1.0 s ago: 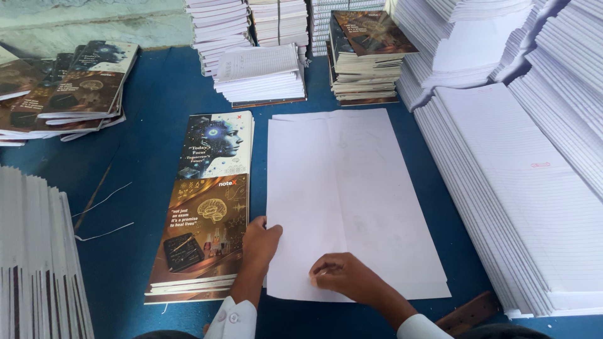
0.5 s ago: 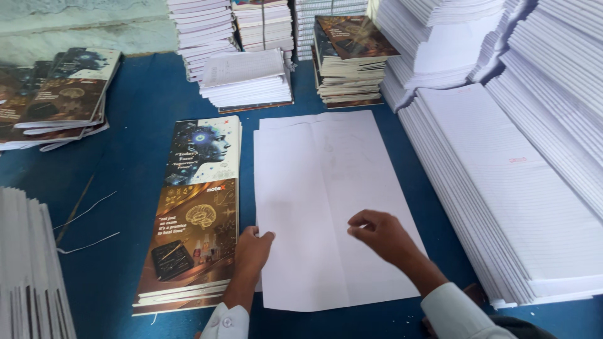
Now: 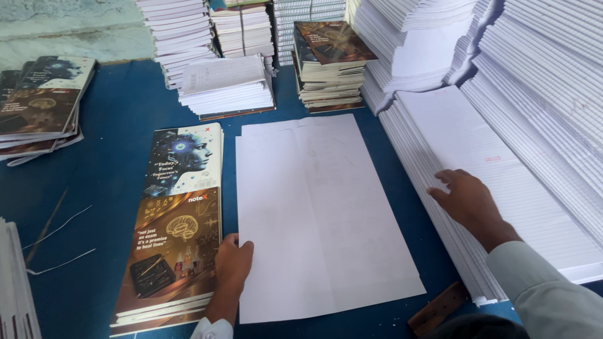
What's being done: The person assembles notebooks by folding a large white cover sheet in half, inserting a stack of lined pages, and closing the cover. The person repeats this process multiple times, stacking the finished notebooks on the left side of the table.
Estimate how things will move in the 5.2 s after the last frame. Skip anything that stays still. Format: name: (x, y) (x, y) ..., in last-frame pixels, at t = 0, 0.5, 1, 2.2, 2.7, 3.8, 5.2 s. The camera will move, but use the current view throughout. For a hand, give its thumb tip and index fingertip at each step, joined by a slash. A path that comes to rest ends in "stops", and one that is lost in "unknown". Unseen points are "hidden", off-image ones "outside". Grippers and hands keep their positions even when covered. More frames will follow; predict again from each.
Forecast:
large white index cover sheet: (320, 217) (319, 217) (318, 221) (315, 219) (307, 216) (280, 216) (280, 215)
bundle of lined pages: (485, 169) (485, 169) (483, 171) (479, 182) (432, 181) (331, 213) (331, 215)
left hand: (250, 244)/(243, 239) (250, 244)/(238, 236) (248, 244)/(234, 234) (245, 238)/(237, 231) (238, 228)/(228, 215) (241, 226)/(237, 216) (253, 222)/(250, 212)
right hand: (431, 190)/(441, 177) (462, 200)/(470, 187) (443, 202)/(455, 192) (500, 186)/(516, 192) (452, 174)/(454, 170) (353, 214)/(355, 211) (354, 218)/(356, 214)

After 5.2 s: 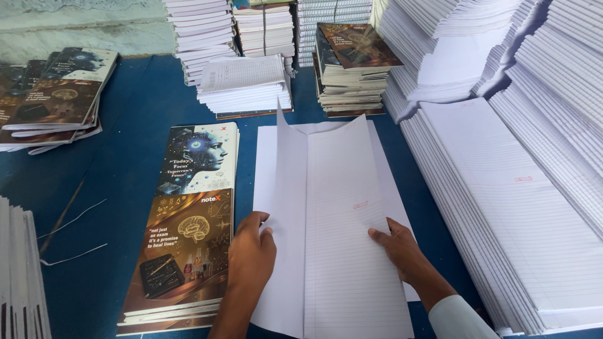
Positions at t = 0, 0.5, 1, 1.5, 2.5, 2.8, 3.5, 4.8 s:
large white index cover sheet: (294, 224) (312, 210) (325, 206) (339, 218) (340, 205) (334, 192) (342, 177) (335, 175)
bundle of lined pages: (349, 228) (354, 228) (364, 229) (385, 260) hidden hidden hidden hidden
left hand: (266, 230)/(264, 219) (325, 238)/(322, 226) (348, 248)/(343, 234) (295, 245)/(294, 236) (295, 235)/(294, 220) (281, 206)/(296, 209) (297, 224)/(296, 197) (287, 198)/(299, 195)
right hand: (371, 231)/(373, 226) (371, 232)/(373, 231) (370, 233)/(370, 231) (369, 234)/(369, 232) (367, 227)/(360, 219) (368, 227)/(361, 217) (375, 221)/(369, 226) (376, 223)/(371, 233)

